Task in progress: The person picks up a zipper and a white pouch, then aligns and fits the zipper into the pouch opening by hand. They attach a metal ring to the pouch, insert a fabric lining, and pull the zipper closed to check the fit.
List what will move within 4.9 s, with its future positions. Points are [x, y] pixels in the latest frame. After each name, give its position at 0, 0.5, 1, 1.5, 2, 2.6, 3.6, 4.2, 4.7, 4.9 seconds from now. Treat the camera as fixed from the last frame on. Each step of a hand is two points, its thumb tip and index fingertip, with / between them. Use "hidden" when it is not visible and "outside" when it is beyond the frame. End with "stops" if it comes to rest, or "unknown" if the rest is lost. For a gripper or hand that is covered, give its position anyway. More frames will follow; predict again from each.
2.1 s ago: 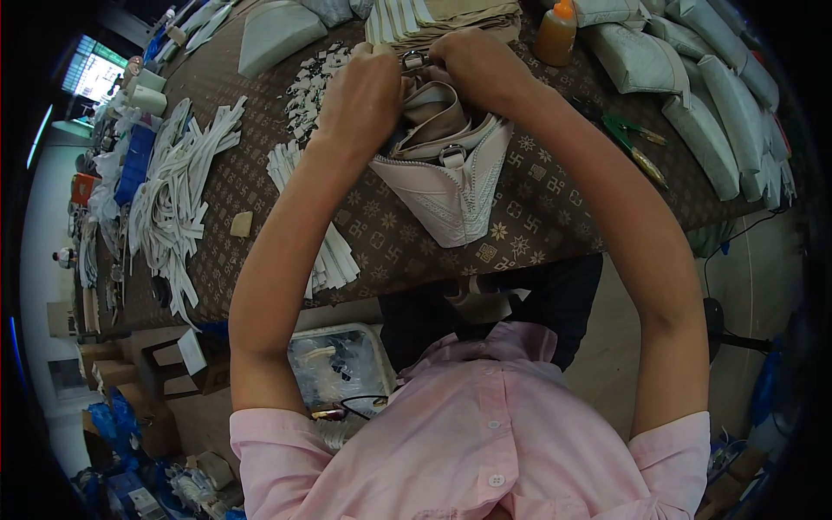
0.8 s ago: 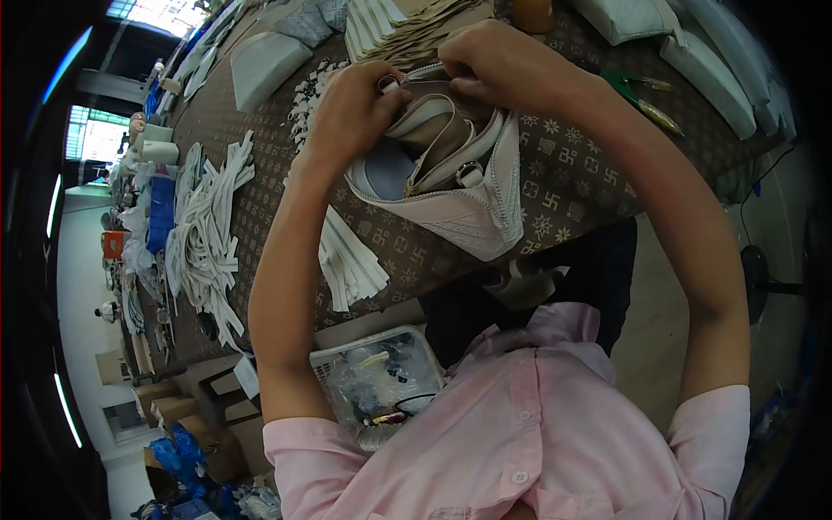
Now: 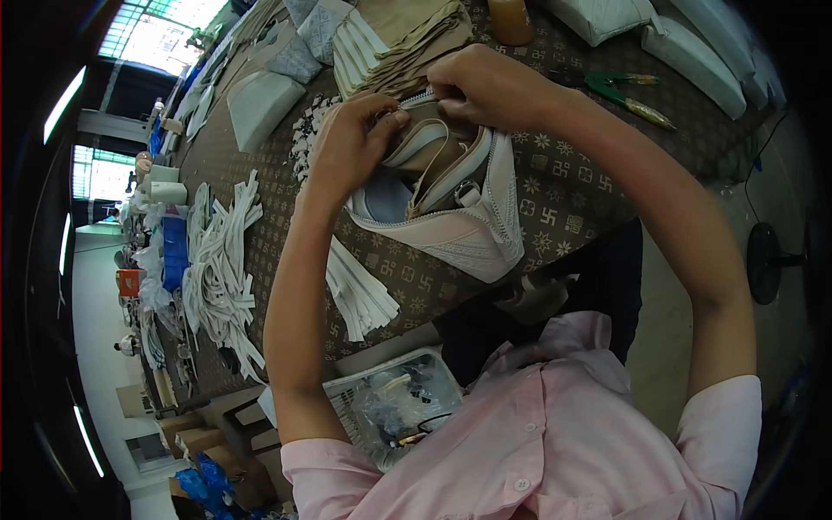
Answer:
white zippered pouch with tan lining: [439, 190] [437, 193] [436, 192] [434, 193] [437, 196] [414, 227] [415, 226] [412, 224] stops
left hand: [403, 115]/[391, 110] [403, 115]/[395, 114] [406, 112]/[393, 109] [405, 113]/[392, 106] [390, 115]/[384, 107] [334, 145]/[326, 156] [366, 183]/[343, 180] [349, 167]/[335, 174] [335, 177]/[325, 181] [332, 176]/[324, 181]
right hand: [446, 103]/[454, 96] [443, 100]/[450, 92] [442, 97]/[450, 90] [441, 96]/[449, 89] [407, 105]/[413, 96] [386, 135]/[390, 121] [379, 137]/[377, 130] [365, 141]/[363, 129] stops

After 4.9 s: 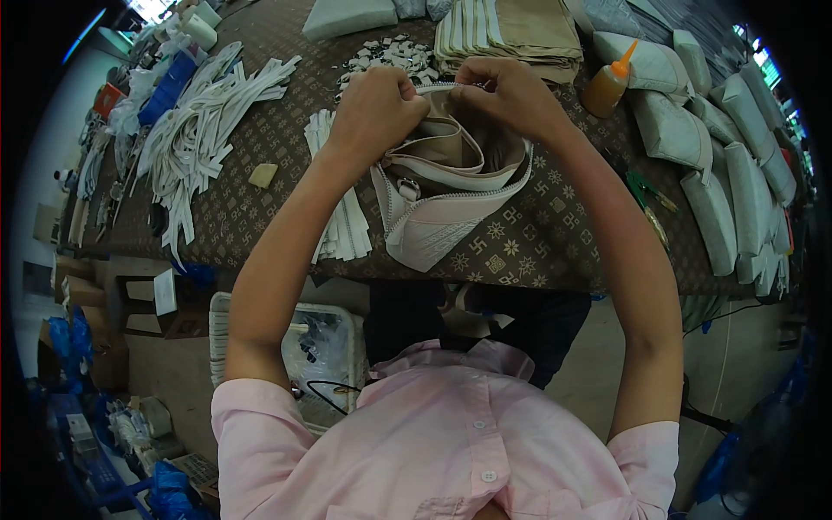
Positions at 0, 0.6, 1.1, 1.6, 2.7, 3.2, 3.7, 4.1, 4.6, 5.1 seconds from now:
white zippered pouch with tan lining: [446, 181] [443, 181] [445, 182] [446, 184] [472, 348] [455, 352] [462, 340] [462, 354] [454, 348] [440, 372]
left hand: [418, 99]/[403, 98] [412, 96]/[399, 98] [410, 98]/[399, 100] [418, 94]/[409, 94] [474, 381]/[467, 356] [456, 371]/[445, 349] [467, 361]/[446, 337] [466, 367]/[469, 327] [443, 349]/[442, 315] [458, 378]/[472, 339]
right hand: [462, 93]/[465, 87] [442, 93]/[450, 89] [438, 93]/[443, 93] [439, 84]/[441, 86] [498, 403]/[523, 365] [476, 385]/[492, 369] [482, 371]/[498, 347] [504, 374]/[513, 358] [465, 366]/[498, 341] [499, 372]/[535, 302]

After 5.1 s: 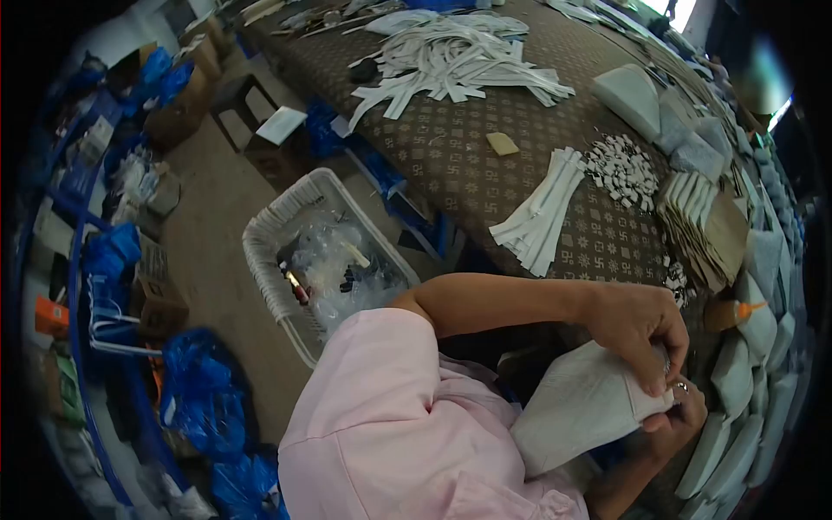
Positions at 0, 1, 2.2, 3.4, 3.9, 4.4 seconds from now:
white zippered pouch with tan lining: [601, 396] [641, 285] [658, 289] [643, 289] [644, 288] [636, 290]
left hand: [652, 399]/[658, 385] [650, 312]/[648, 290] [677, 255]/[671, 248] [679, 237]/[668, 227] [681, 241]/[669, 229] [691, 230]/[698, 221]
right hand: [644, 415]/[661, 395] [665, 309]/[672, 306] [684, 273]/[684, 282] [686, 245]/[692, 255] [690, 249]/[695, 252] [680, 238]/[682, 239]

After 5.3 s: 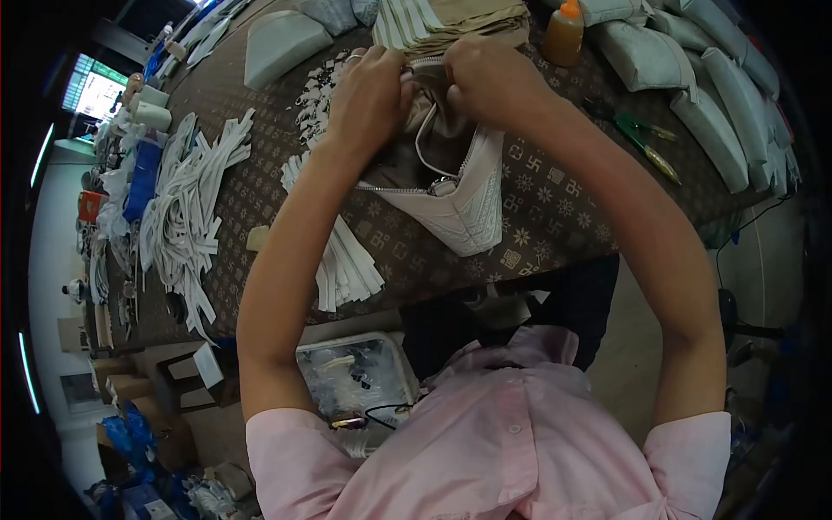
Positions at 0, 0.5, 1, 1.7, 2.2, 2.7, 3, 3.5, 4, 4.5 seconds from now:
white zippered pouch with tan lining: [439, 166] [446, 166] [449, 160] [454, 162] [455, 161] [458, 187] [459, 185] [457, 185] [456, 186] [443, 185]
left hand: [417, 81]/[405, 62] [430, 77]/[412, 69] [437, 74]/[417, 71] [438, 71]/[420, 69] [434, 74]/[422, 70] [432, 90]/[436, 86] [422, 85]/[415, 90] [404, 95]/[395, 95] [409, 92]/[394, 95] [401, 93]/[386, 95]
right hand: [453, 83]/[460, 75] [471, 81]/[481, 74] [471, 72]/[479, 68] [472, 68]/[482, 65] [449, 60]/[450, 51] [468, 78]/[461, 69] [447, 94]/[448, 79] [438, 90]/[440, 74] [439, 84]/[442, 72] [436, 79]/[437, 78]

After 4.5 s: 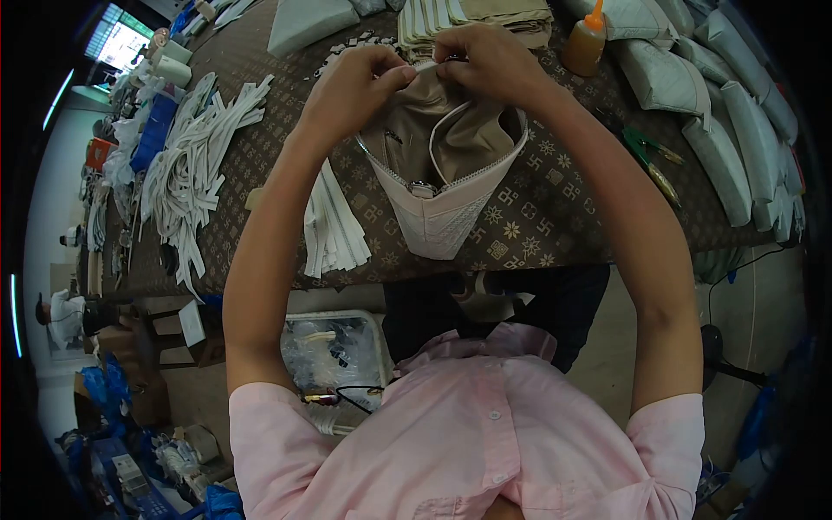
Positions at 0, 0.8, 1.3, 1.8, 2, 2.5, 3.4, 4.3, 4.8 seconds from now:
white zippered pouch with tan lining: [441, 166] [436, 169] [435, 167] [435, 167] [434, 165] [433, 165] [426, 161] [445, 182] [414, 149]
left hand: [412, 74]/[399, 74] [406, 85]/[392, 88] [406, 86]/[391, 89] [404, 87]/[390, 89] [405, 85]/[390, 91] [406, 87]/[389, 94] [400, 85]/[376, 92] [424, 105]/[422, 103] [496, 204]/[456, 182]
right hand: [448, 66]/[450, 64] [435, 66]/[437, 64] [429, 69]/[433, 63] [423, 67]/[430, 61] [417, 72]/[434, 66] [417, 71]/[425, 59] [405, 72]/[421, 65] [454, 86]/[458, 75] [480, 91]/[462, 63]

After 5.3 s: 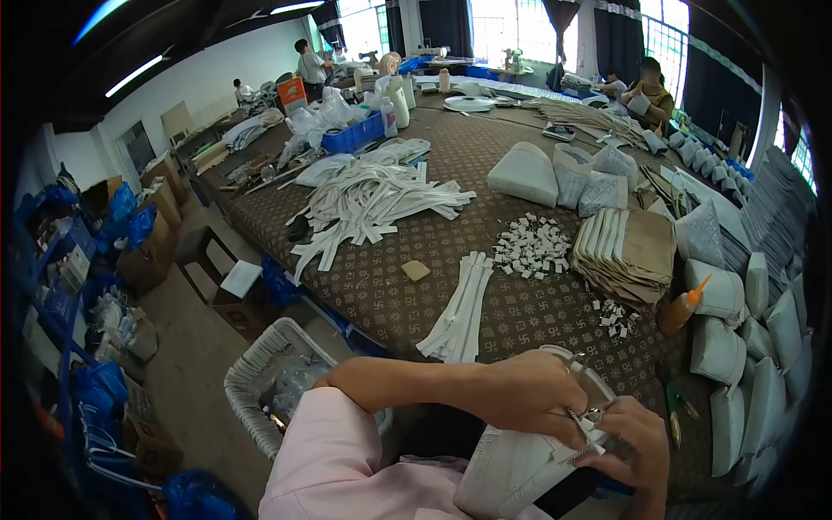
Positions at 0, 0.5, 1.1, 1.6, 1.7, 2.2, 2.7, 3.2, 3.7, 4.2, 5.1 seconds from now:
white zippered pouch with tan lining: [536, 445] [529, 446] [557, 389] [582, 358] [583, 360] [582, 358] [576, 374] [584, 381] [583, 374] [585, 345] [583, 326]
left hand: [568, 447]/[557, 423] [561, 445]/[538, 425] [572, 389]/[570, 363] [556, 399]/[566, 390] [553, 410]/[559, 401] [546, 401]/[555, 396] [550, 403]/[565, 400] [550, 411]/[560, 406] [546, 401]/[553, 396] [545, 358]/[551, 355] [536, 328]/[535, 318]
right hand: [578, 459]/[596, 429] [565, 457]/[573, 442] [597, 404]/[600, 383] [583, 383]/[579, 383] [573, 401]/[565, 396] [561, 398]/[555, 392] [583, 412]/[574, 413] [594, 419]/[593, 416] [550, 401]/[544, 395] [625, 325]/[633, 313] [623, 316]/[617, 314]

